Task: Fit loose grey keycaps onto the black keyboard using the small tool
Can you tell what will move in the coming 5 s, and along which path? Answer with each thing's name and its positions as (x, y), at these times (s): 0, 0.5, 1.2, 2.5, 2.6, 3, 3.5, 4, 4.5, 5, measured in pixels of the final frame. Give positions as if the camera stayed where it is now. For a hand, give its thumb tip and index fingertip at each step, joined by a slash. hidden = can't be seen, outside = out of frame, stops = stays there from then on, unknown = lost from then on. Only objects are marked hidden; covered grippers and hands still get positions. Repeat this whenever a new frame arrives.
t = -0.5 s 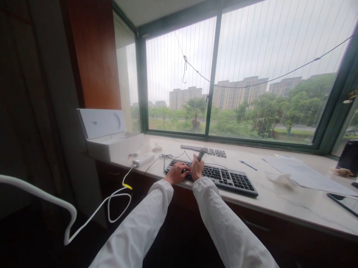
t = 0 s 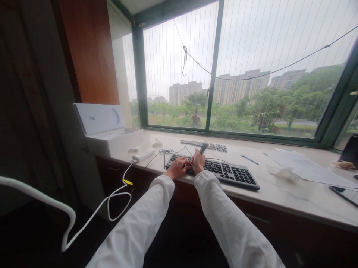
small dark hand tool: (203, 149) (197, 148) (200, 149) (197, 149) (200, 149) (204, 149) (203, 149) (193, 150) stops
right hand: (196, 147)/(196, 155) (191, 148)/(192, 155) (194, 148)/(195, 155) (191, 148)/(191, 156) (194, 148)/(194, 155) (197, 148)/(198, 154) (195, 149)/(198, 155) (187, 149)/(190, 158) stops

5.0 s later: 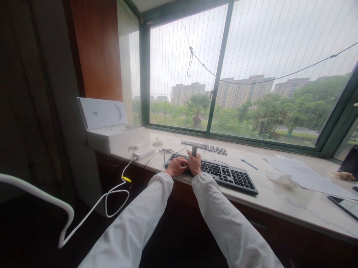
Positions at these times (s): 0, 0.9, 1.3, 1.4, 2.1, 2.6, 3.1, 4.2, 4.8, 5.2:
small dark hand tool: (195, 151) (195, 152) (199, 153) (206, 155) (253, 167) (250, 165) (250, 165) (250, 165) (241, 151) (237, 156)
left hand: (190, 166)/(190, 166) (190, 166)/(190, 166) (189, 166)/(189, 165) (187, 163)/(186, 162) (187, 160)/(185, 159) (186, 160)/(186, 157) (186, 162)/(186, 158) (185, 161)/(185, 159) (185, 161)/(185, 158) (183, 159)/(181, 156)

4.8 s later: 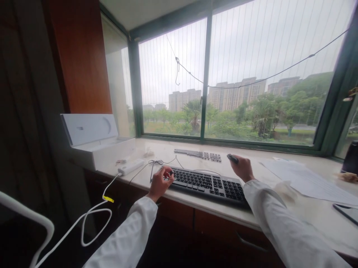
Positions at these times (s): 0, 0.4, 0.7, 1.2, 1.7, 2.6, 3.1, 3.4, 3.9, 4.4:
small dark hand tool: (233, 159) (230, 164) (230, 165) (229, 166) (228, 167) (228, 167) (229, 168) (233, 167) (240, 162) (194, 158)
small grey keycap: (169, 175) (168, 171) (170, 163) (182, 151) (185, 152) (187, 152) hidden hidden hidden hidden
left hand: (172, 175)/(172, 172) (170, 172)/(168, 169) (175, 162)/(173, 160) (183, 153)/(183, 153) (186, 154)/(186, 153) (186, 153)/(188, 151) (197, 151)/(197, 151) (191, 158)/(193, 157) (166, 172)/(170, 171) (169, 179)/(176, 179)
right hand: (230, 158)/(230, 163) (228, 162)/(228, 166) (230, 164)/(230, 168) (229, 164)/(229, 168) (226, 163)/(229, 170) (226, 164)/(229, 170) (227, 164)/(228, 169) (230, 164)/(231, 169) (233, 157)/(235, 168) (185, 157)/(188, 166)

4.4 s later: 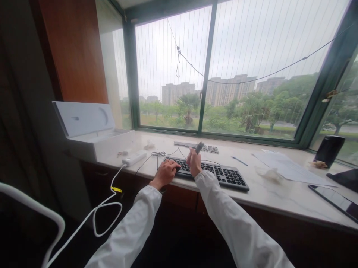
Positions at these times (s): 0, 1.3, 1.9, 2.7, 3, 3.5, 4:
small dark hand tool: (199, 148) hidden (190, 150) (186, 150) (182, 152) stops

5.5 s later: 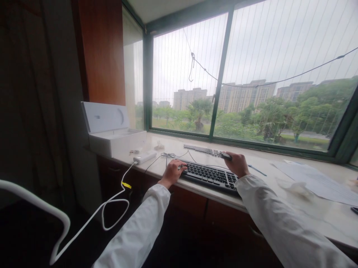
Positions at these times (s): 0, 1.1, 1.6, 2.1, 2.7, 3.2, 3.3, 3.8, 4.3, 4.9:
small dark hand tool: (226, 156) (243, 164) (242, 163) (241, 163) stops
small grey keycap: (182, 167) (180, 165) (182, 165) (180, 163) (180, 162) (189, 141) (192, 136) (193, 146) (194, 149) (193, 149)
left hand: (187, 167)/(188, 166) (184, 163)/(186, 161) (186, 164)/(183, 162) (184, 162)/(182, 160) (183, 163)/(182, 161) (193, 141)/(191, 140) (195, 136)/(194, 135) (194, 148)/(193, 147) (195, 150)/(194, 149) (194, 152)/(193, 150)
right hand: (224, 154)/(222, 156) (241, 162)/(242, 165) (242, 163)/(242, 166) (242, 163)/(242, 166) (239, 164)/(236, 164) (239, 163)/(237, 166) stops

